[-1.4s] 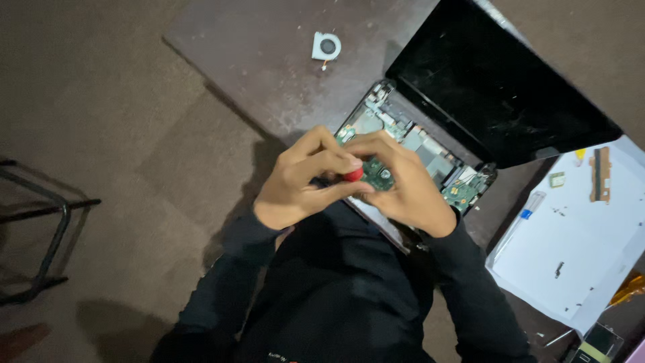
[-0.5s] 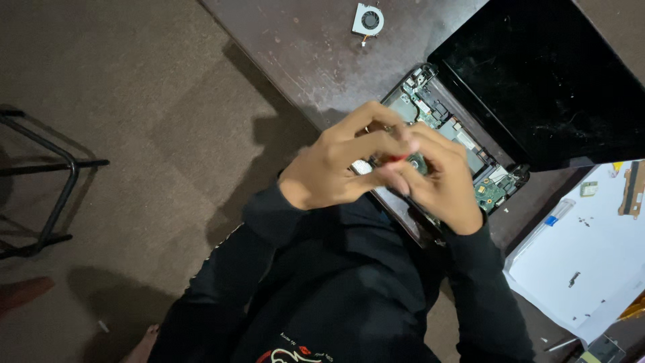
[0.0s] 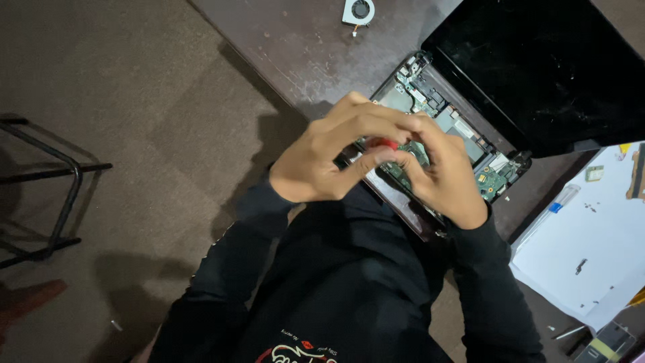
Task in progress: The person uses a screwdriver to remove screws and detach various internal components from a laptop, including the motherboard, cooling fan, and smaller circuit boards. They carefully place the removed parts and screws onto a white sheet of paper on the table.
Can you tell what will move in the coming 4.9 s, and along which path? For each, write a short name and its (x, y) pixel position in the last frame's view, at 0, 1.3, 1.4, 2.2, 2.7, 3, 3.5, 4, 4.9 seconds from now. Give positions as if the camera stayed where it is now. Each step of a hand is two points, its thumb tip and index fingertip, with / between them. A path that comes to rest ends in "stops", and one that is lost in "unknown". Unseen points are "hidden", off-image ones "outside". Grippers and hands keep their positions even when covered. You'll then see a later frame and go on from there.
yellow screwdriver with red cap: (381, 145) (437, 133) (439, 133) hidden hidden (411, 226) (423, 220) (427, 221) (431, 214)
left hand: (392, 153)/(405, 143) (372, 156)/(375, 152) (375, 156)/(376, 152) (569, 236)/(551, 238) (572, 234)/(565, 245) (583, 222)/(593, 227) (378, 152)/(375, 151) (374, 167)/(368, 162) (396, 163)/(386, 155)
right hand: (389, 153)/(388, 134) (434, 136)/(452, 91) (436, 136)/(456, 91) (411, 229)/(419, 219) (408, 231)/(417, 235) (409, 235)/(420, 216) (418, 221)/(424, 215) (420, 221)/(424, 216) (423, 214)/(427, 214)

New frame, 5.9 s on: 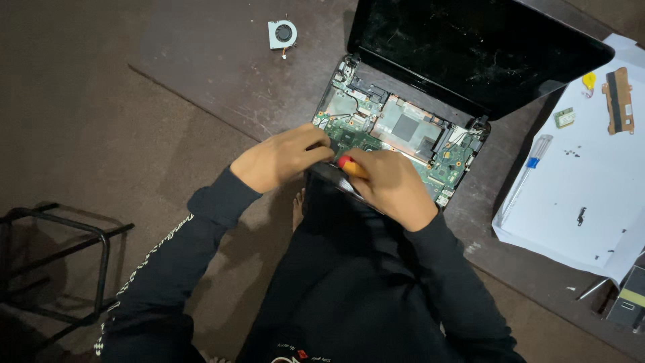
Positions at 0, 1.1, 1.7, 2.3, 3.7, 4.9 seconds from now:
yellow screwdriver with red cap: (352, 166) (607, 237) (621, 233) (438, 213) (483, 184) hidden
small dark metal bracket: hidden (555, 215) (566, 214) (578, 214) stops
green laptop motherboard: (375, 147) (375, 147) (375, 147) (375, 147) (375, 147) (391, 157)
left hand: (325, 152)/(326, 153) (319, 167)/(327, 167) (309, 162)/(334, 159) (314, 158)/(320, 137) (342, 121)/(338, 121) (352, 116)/(332, 122)
right hand: (354, 180)/(346, 163) (556, 229)/(557, 229) (587, 218)/(579, 214) (449, 206)/(409, 214) (464, 202)/(476, 198) (431, 179)/(439, 173)

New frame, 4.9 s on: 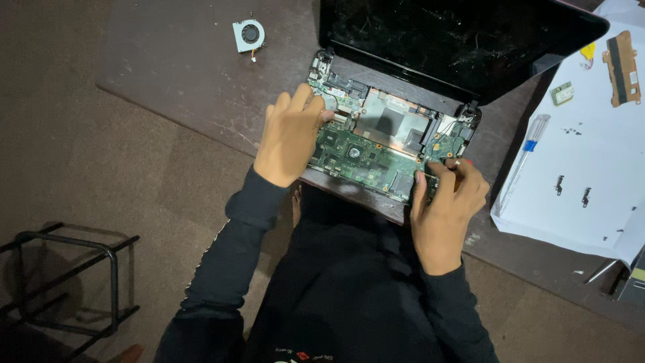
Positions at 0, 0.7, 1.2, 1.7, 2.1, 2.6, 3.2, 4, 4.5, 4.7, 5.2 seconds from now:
green laptop motherboard: (373, 161) (341, 165) (341, 165) (341, 165) (341, 165) (341, 165) (341, 165) (317, 159) (302, 153) (301, 151) (302, 158)
left hand: (333, 115)/(313, 124) (331, 121)/(326, 114) (331, 115)/(322, 119) (332, 113)/(322, 116) (335, 116)/(324, 119) (333, 115)/(324, 119) (318, 119)/(313, 122) (305, 158)/(292, 128) (289, 140)/(284, 137) (283, 138)/(284, 136) (273, 138)/(277, 137)
right hand: (423, 175)/(430, 168) (343, 136)/(348, 120) (360, 133)/(358, 121) (354, 128)/(358, 118) (352, 128)/(361, 131) (354, 127)/(356, 118) (351, 130)/(347, 124) (333, 136)/(339, 132) (322, 130)/(303, 117) (320, 131)/(305, 122) (303, 120)/(304, 117)

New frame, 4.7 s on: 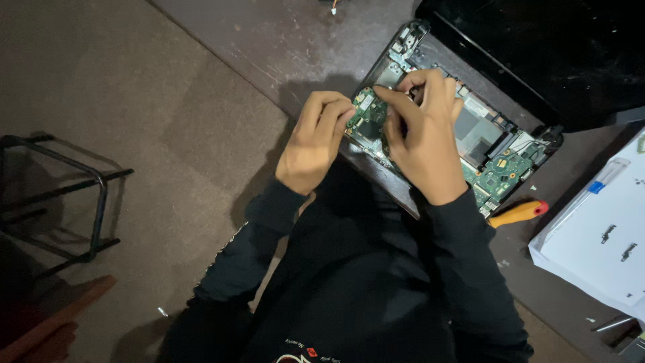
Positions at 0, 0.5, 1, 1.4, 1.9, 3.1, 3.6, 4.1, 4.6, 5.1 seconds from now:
yellow screwdriver with red cap: (514, 215) (514, 215) (514, 215) (498, 214) (437, 116) (392, 105) (387, 155) (384, 191) (227, 203) (238, 212)
green laptop motherboard: (378, 131) (371, 139) (402, 147) (409, 148) (403, 154) (385, 150) (473, 175) stops
left hand: (351, 111)/(350, 107) (342, 107)/(344, 107) (336, 103)/(342, 109) (330, 109)/(346, 109) (341, 107)/(345, 105) (343, 106)/(347, 100) (358, 135)/(370, 125) (338, 131)/(358, 119) (312, 188)/(319, 194) (251, 216)/(243, 221)
right hand: (391, 113)/(379, 98) (376, 96)/(377, 93) (504, 130)/(505, 135) (478, 214)/(500, 212) (415, 119)/(443, 91) (370, 118)/(383, 86) (389, 133)/(373, 142) (371, 139)/(370, 133) (345, 113)/(342, 123) (392, 93)/(377, 92)

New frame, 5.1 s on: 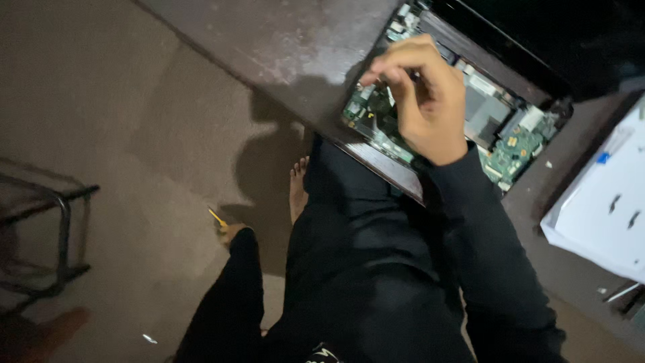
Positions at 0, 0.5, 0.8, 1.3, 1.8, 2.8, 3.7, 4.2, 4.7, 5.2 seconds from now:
yellow screwdriver with red cap: (221, 222) (229, 151) (318, 166) (321, 90) (295, 102) (283, 112) (302, 106) (331, 101) (355, 100) (359, 96)
left hand: (235, 224)/(227, 231) (243, 160)/(239, 173) (363, 205)/(323, 162) (300, 119)/(327, 102) (302, 119)/(327, 96) (348, 107)/(352, 80) (353, 111)/(331, 77) (352, 124)/(323, 97) (329, 112)/(322, 86) (332, 105)/(316, 101)
right hand: (392, 72)/(374, 72) (347, 91)/(327, 88) (345, 166)/(327, 126) (343, 99)/(367, 56) (335, 103)/(352, 65) (296, 106)/(264, 95) (327, 136)/(327, 78) (332, 119)/(328, 95) (330, 118)/(322, 93) (350, 111)/(320, 93)

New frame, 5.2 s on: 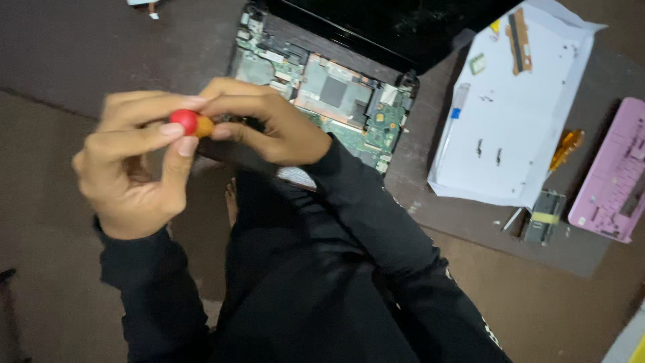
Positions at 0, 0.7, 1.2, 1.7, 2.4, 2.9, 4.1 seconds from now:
yellow screwdriver with red cap: (193, 125) (208, 90) (230, 75) (383, 215) (373, 221) (373, 225) (368, 221)
tiny screw: hidden hidden (227, 129) (233, 135) (414, 171) hidden hidden
left hand: (192, 134)/(169, 135) (218, 148)/(219, 129) (222, 134)/(219, 129) (226, 138)/(229, 132) (397, 175)/(409, 173) (470, 172)/(479, 174) (469, 175)/(488, 186)
right hand: (215, 134)/(189, 122) (214, 103)/(187, 69) (235, 92)/(214, 45) (364, 218)/(376, 213) (369, 226)/(373, 196) (370, 228)/(374, 200) (363, 225)/(370, 205)

